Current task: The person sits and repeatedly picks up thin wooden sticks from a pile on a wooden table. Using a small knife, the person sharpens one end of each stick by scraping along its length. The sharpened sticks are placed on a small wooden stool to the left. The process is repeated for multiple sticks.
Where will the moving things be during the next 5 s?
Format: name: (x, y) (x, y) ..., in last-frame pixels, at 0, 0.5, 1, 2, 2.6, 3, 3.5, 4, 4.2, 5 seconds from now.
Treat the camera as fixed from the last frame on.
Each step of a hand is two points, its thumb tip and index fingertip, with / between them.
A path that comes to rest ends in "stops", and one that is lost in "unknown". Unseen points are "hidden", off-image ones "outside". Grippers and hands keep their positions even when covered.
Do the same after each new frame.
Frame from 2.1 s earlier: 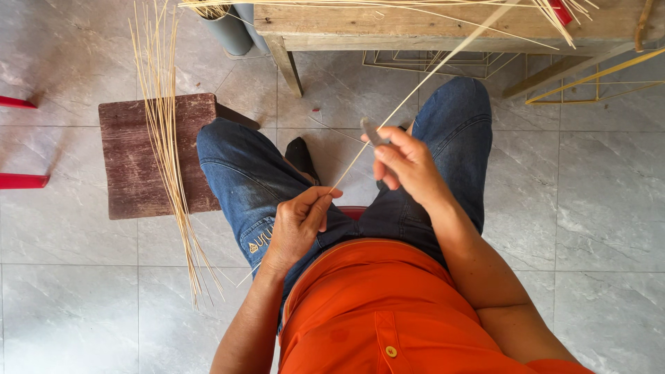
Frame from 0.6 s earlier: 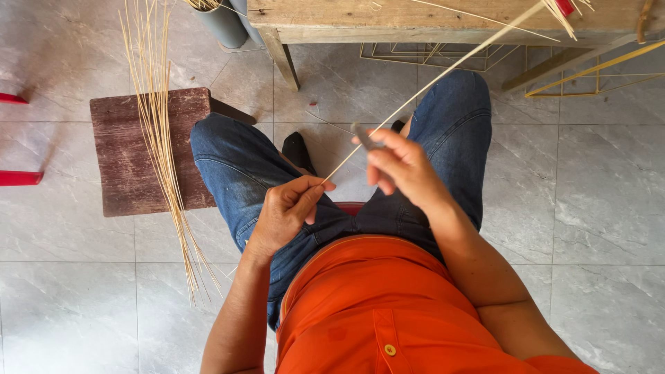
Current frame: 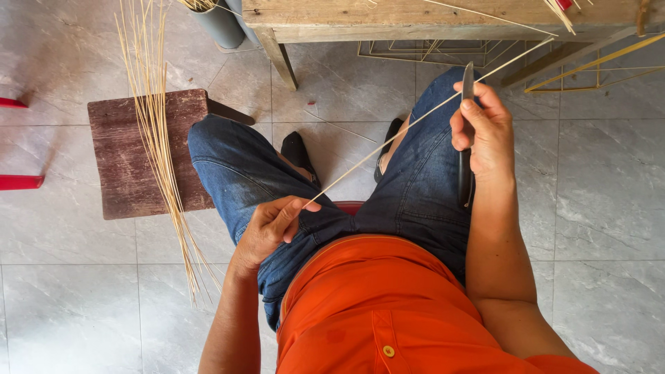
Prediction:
small knife with black handle: (467, 135) (358, 166) (371, 146) (397, 160) (382, 161) (449, 139) (362, 154) (407, 138) (433, 130) (375, 155)
thin wooden stick: (400, 133) (346, 138) (365, 129) (434, 118) (407, 110) (448, 98) (396, 103) (417, 94) (422, 96) (403, 103)
left hand: (300, 202)/(315, 209) (311, 164)/(312, 147) (335, 161)/(338, 153) (363, 152)/(365, 142) (342, 158)/(347, 151) (315, 177)/(320, 171) (341, 152)/(344, 142) (323, 157)/(327, 150) (316, 163)/(320, 156) (336, 162)/(340, 157)
right hand: (461, 98)/(456, 85) (359, 166)/(342, 138) (369, 151)/(360, 126) (388, 146)/(376, 123) (371, 149)/(361, 139) (446, 111)/(440, 97) (361, 158)/(350, 134) (399, 124)/(392, 106) (426, 109)/(421, 91) (366, 150)/(357, 137)

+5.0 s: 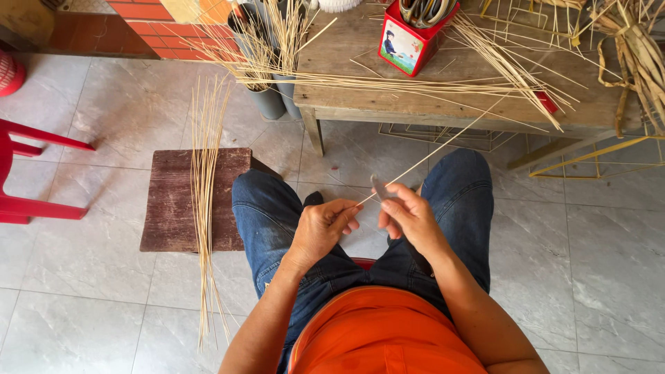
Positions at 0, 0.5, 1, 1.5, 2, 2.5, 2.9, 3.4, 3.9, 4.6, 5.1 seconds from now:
small knife with black handle: (391, 208) (450, 195) (375, 204) (437, 196) (370, 207) (423, 201) (399, 212) (398, 212) (395, 218) (405, 210) (407, 199)
thin wooden stick: (418, 165) (447, 158) (418, 157) (443, 154) (421, 142) (453, 145) (375, 186) (416, 149) (122, 165) (191, 149) hidden
left hand: (356, 210)/(360, 206) (341, 215)/(344, 211) (358, 203)/(361, 195) (342, 217)/(352, 215) (353, 212)/(361, 219) (307, 229)/(316, 235) (319, 230)/(313, 204) (320, 229)/(329, 225) (175, 234)/(178, 229) (201, 229)/(184, 222) (309, 111)/(308, 101)
right hand: (384, 202)/(376, 191) (446, 171)/(441, 157) (373, 210)/(366, 188) (431, 172)/(424, 159) (371, 210)/(363, 193) (415, 180)/(408, 168) (388, 191)/(379, 179) (388, 188)/(382, 169) (383, 193)/(376, 178) (395, 181)/(387, 173) (399, 168)/(391, 163)

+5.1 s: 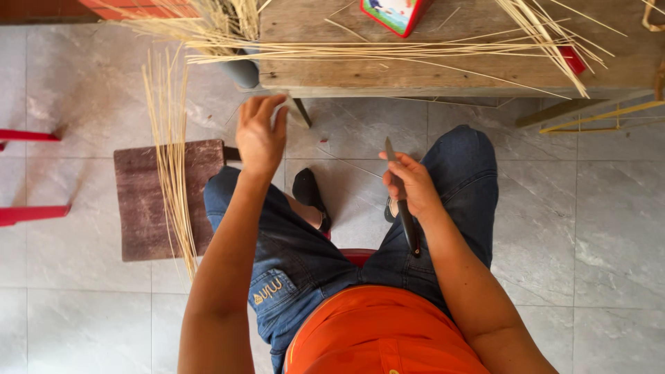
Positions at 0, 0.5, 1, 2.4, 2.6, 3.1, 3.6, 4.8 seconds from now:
small knife with black handle: (401, 196) (399, 190) (397, 190) (369, 210) (371, 210) (474, 189) (400, 211) (489, 203)
thin wooden stick: hidden hidden hidden (376, 170) (380, 181) (335, 219) (343, 200) (273, 207)
left hand: (284, 109)/(282, 99) (342, 46)/(345, 40) (350, 28)/(349, 29) (332, 215)/(331, 209) (331, 228)/(332, 222) (277, 258)/(280, 251) (307, 234)/(310, 226) (250, 238)/(254, 228)
right hand: (391, 164)/(382, 157) (386, 157)/(377, 154) (384, 158)/(374, 153) (364, 215)/(354, 186) (365, 208)/(354, 190) (475, 158)/(473, 144) (400, 217)/(390, 184) (493, 172)/(494, 145)

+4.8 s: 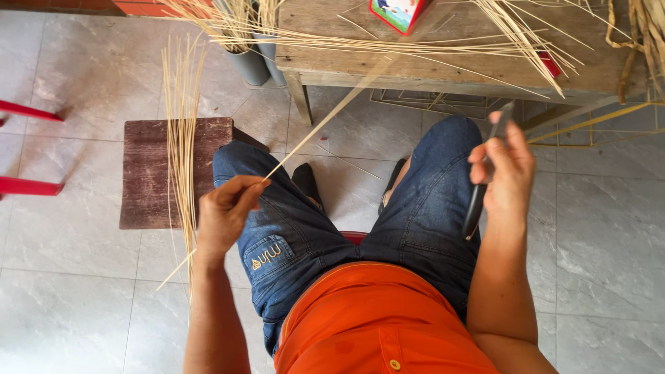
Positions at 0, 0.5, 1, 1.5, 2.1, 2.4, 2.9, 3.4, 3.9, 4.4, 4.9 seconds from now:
small knife with black handle: (485, 169) (399, 206) (498, 171) (426, 181) (416, 167) (468, 166) (450, 159) (452, 167) (413, 166) (398, 166) (372, 170)
thin wooden stick: (286, 159) (373, 176) (353, 177) (376, 134) (371, 166) (358, 173) (361, 153) (433, 137) (416, 131) (387, 145) (400, 135)
left hand: (262, 185)/(266, 178) (349, 194)/(349, 189) (295, 201)/(296, 199) (318, 189)/(324, 188) (323, 198)/(327, 197) (301, 202)/(306, 202) (315, 186)/(322, 185) (322, 192)/(327, 190) (329, 189)/(332, 187) (346, 177)/(351, 171) (339, 179)/(343, 176)
right hand: (490, 138)/(491, 115) (386, 185)/(375, 168) (497, 144)/(499, 134) (424, 182)/(415, 156) (412, 157)/(402, 141) (465, 139)/(465, 123) (446, 160)/(441, 135) (446, 142)/(441, 124) (405, 156)/(397, 141) (398, 174)/(391, 145) (373, 179)/(365, 155)

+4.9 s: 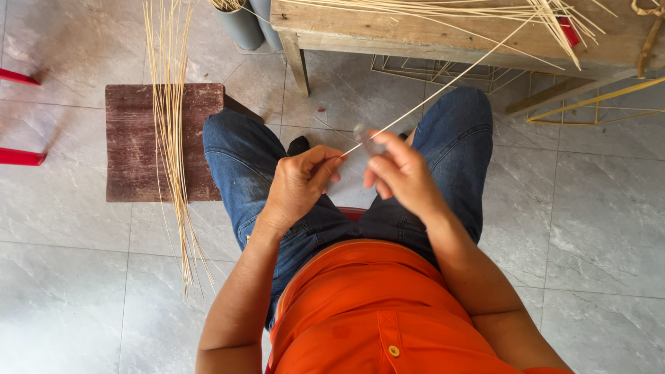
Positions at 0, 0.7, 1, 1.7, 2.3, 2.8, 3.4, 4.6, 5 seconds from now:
small knife with black handle: (373, 152) (468, 141) (369, 167) (366, 159) (403, 143) (405, 142) (391, 148) (362, 162) (363, 156)
thin wooden stick: (405, 115) (374, 131) (400, 107) (378, 128) (403, 114) (396, 101) (406, 106) (389, 91) (410, 95)
left hand: (338, 162)/(342, 158) (320, 170)/(322, 168) (339, 170)/(349, 179) (334, 164)/(334, 159) (327, 184)/(332, 186) (328, 164)/(335, 160) (326, 167)/(332, 168) (337, 150)/(342, 146) (337, 159)/(341, 161)
right hand: (374, 161)/(366, 135) (467, 107)/(466, 86) (373, 172)/(361, 141) (365, 165)/(356, 141) (398, 135)/(388, 121) (397, 147)/(392, 111) (382, 142)/(372, 126) (364, 171)/(355, 138) (360, 162)/(350, 139)

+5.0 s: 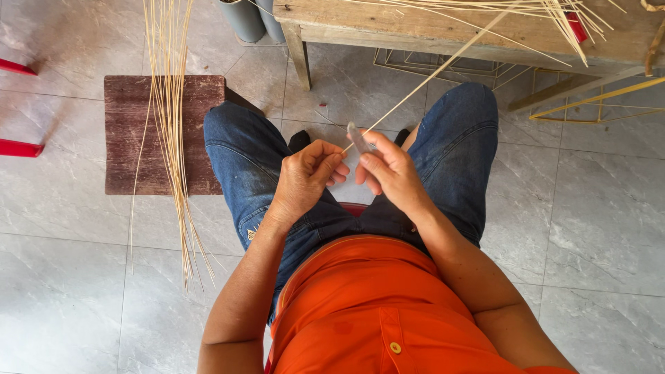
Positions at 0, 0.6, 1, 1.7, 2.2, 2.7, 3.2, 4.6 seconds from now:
small knife with black handle: (366, 151) (455, 139) (362, 159) (428, 146) (356, 160) (366, 151) (438, 146) (409, 160)
thin wooden stick: (416, 89) (453, 91) (421, 103) (427, 98) (398, 111) (407, 103) (425, 104) (142, 95)
left hand: (339, 154)/(344, 156) (291, 170)/(294, 171) (329, 156)/(328, 154) (324, 161)/(322, 159) (334, 165)/(335, 159) (326, 166)/(326, 165) (253, 181)/(255, 181) (114, 153)/(118, 148)
right hand: (363, 157)/(353, 134) (446, 114)/(446, 87) (360, 162)/(350, 135) (421, 118)/(414, 98) (355, 168)/(343, 146) (364, 158)/(357, 135) (432, 119)/(427, 100) (401, 129)/(394, 112)

